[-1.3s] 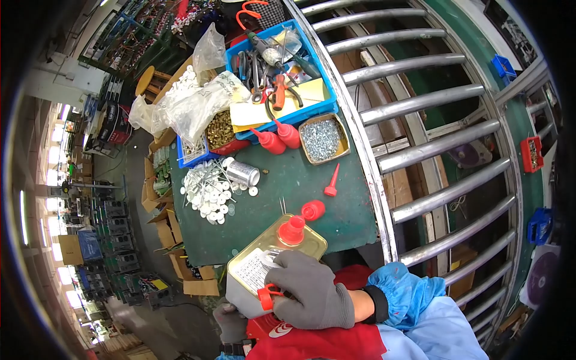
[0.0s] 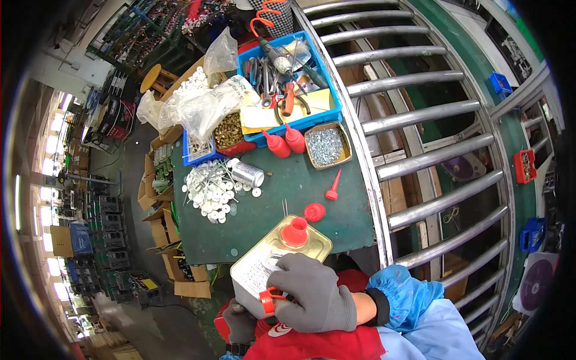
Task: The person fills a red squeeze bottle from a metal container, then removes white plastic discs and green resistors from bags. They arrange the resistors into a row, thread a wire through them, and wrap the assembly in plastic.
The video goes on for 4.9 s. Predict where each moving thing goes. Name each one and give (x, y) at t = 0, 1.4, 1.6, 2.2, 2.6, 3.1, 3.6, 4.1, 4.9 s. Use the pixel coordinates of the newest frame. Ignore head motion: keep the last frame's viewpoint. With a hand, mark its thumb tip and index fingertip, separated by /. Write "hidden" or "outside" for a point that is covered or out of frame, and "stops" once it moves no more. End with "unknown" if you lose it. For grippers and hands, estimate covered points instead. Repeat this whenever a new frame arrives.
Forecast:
rectangular metal can: (273, 265) (203, 292) (196, 290) (191, 284) (195, 282) (200, 279) stops
red can cap: (269, 301) (180, 337) (182, 321) (216, 213) (214, 236) (225, 230) (220, 234) (225, 229) (208, 240)
left hand: (242, 303)/(248, 294) (237, 310)/(226, 289) (226, 308)/(215, 285) (222, 275)/(227, 260) (233, 307)/(190, 267) (234, 305)/(191, 267) (234, 305)/(188, 269) (233, 304)/(188, 269) (228, 304)/(195, 262)
right hand: (277, 302)/(276, 288) (196, 338)/(191, 322) (192, 324)/(191, 309) (176, 256)/(184, 240) (171, 263)/(182, 245) (187, 256)/(187, 242) (180, 258)/(183, 247) (191, 253)/(191, 242) (188, 290)/(190, 277)

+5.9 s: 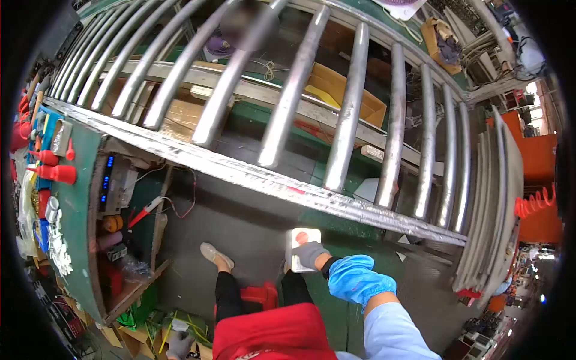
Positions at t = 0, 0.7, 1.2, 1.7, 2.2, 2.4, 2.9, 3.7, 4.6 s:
rectangular metal can: (304, 249) (354, 186) hidden hidden hidden hidden hidden hidden hidden
red can cap: (301, 238) (360, 177) hidden hidden hidden hidden hidden hidden hidden
red pointed nozzle cap: (70, 151) (70, 151) (70, 151) (70, 153) (49, 158) (46, 164) (46, 170) hidden hidden
left hand: (193, 335)/(191, 335) (214, 329)/(212, 329) (153, 305)/(149, 295) (71, 262)/(71, 254) (66, 176)/(57, 182) (65, 174)/(56, 179) (66, 172)/(60, 174) unknown
right hand: (300, 256)/(297, 254) (338, 217)/(341, 216) (122, 211)/(135, 212) (57, 154)/(70, 140) (42, 156)/(45, 156) (40, 164)/(42, 163) (44, 177)/(42, 172) unknown

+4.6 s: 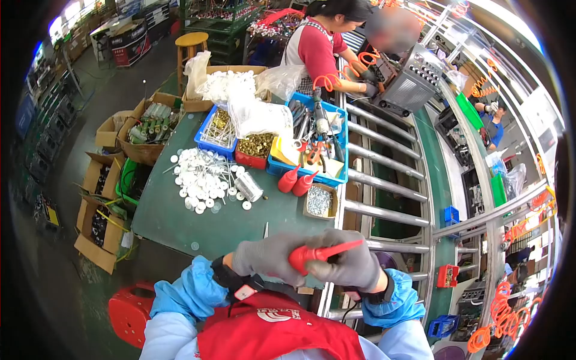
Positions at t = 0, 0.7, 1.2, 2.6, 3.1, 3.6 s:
red squeeze bottle: (301, 259) (302, 238) (291, 205) stops
red pointed nozzle cap: (328, 252) (319, 229) (301, 197) stops
clear disc bag with handwriting: (263, 119) (263, 119) (266, 116) (286, 107) (294, 101) (306, 41)
left hand: (309, 277)/(323, 252) (310, 254)/(314, 225) (240, 120)/(228, 129) (282, 120)/(286, 107) (287, 110)/(288, 106) (303, 23)/(303, 25)
right hand: (309, 260)/(311, 245) (302, 235)/(309, 229) (293, 207)/(301, 196) (304, 110)/(303, 105) (312, 103)/(309, 87) (320, 96)/(320, 85)

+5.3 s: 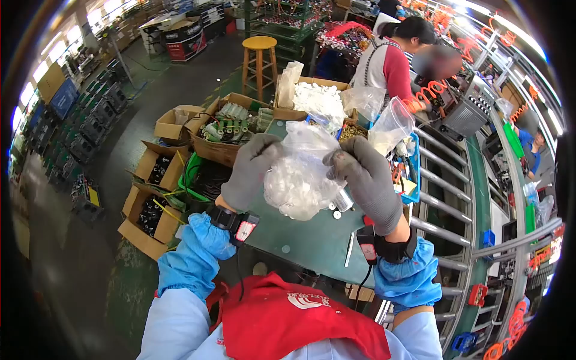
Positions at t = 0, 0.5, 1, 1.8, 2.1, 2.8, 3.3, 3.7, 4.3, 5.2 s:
clear disc bag with handwriting: (301, 175) (327, 175) (313, 189) (346, 172) (345, 170) (351, 160) (341, 158) (325, 167) (215, 151) (160, 99)
left hand: (274, 149)/(279, 141) (276, 195)/(288, 194) (287, 170)/(283, 162) (336, 137)/(332, 132) (344, 139)/(342, 131) (348, 131)/(345, 125) (303, 121)/(298, 127) (295, 186)/(293, 179) (216, 180)/(216, 162) (157, 103)/(156, 99)
right hand: (339, 155)/(336, 157) (381, 184)/(370, 184) (344, 225)/(339, 224) (359, 205)/(353, 207) (354, 198)/(350, 201) (356, 201)/(346, 202) (361, 184)/(353, 178) (359, 173)/(340, 166) (215, 168)/(212, 166) (204, 192)/(209, 196)

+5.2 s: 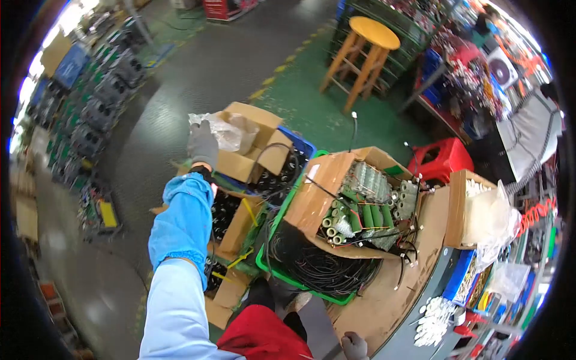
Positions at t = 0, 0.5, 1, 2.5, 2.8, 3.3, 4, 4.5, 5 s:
clear disc bag with handwriting: (219, 131) (247, 144) stops
row of green resistors: (371, 216) (371, 216) (374, 216) (425, 275) (411, 275) (444, 281) stops
left hand: (212, 137)/(207, 127) (257, 149)/(254, 142) (369, 216)/(373, 201) (446, 294)/(436, 283) (418, 294)/(411, 285) (451, 292)/(446, 284) (444, 275)/(442, 262) (445, 274)/(444, 263) (433, 281)/(429, 269)
right hand: (343, 338)/(344, 334) (320, 335)/(321, 333) (332, 322)/(332, 318) (442, 297)/(438, 287) (446, 262)/(452, 252) (427, 319)/(437, 308) (442, 292)/(452, 279) (444, 284)/(451, 275) (486, 239)/(493, 231)

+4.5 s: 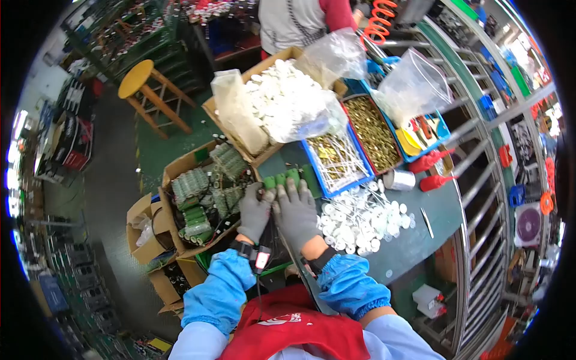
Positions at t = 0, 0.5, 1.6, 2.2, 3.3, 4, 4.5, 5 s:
clear zip bag of white parts: (411, 88) (411, 88) (411, 88) (411, 88) (411, 88) (411, 88) (409, 87) (417, 50)
bubble-wrapped pack of green resistors: (190, 184) (190, 184) (190, 184) (188, 180) (166, 281) (341, 289) (336, 271) (339, 269)
left hand: (271, 192)/(262, 184) (251, 214)/(242, 208) (180, 224)/(170, 213) (185, 195)/(176, 171) (149, 300)/(164, 269) (334, 285)/(333, 270) (333, 271)/(323, 263) (395, 195)/(366, 154)
right hand: (275, 203)/(281, 184) (241, 134)/(257, 110) (270, 142)/(272, 137) (250, 261)/(251, 256) (292, 323)/(292, 317) (415, 231)/(410, 222) (440, 107)/(443, 83) (458, 42)/(451, 49)

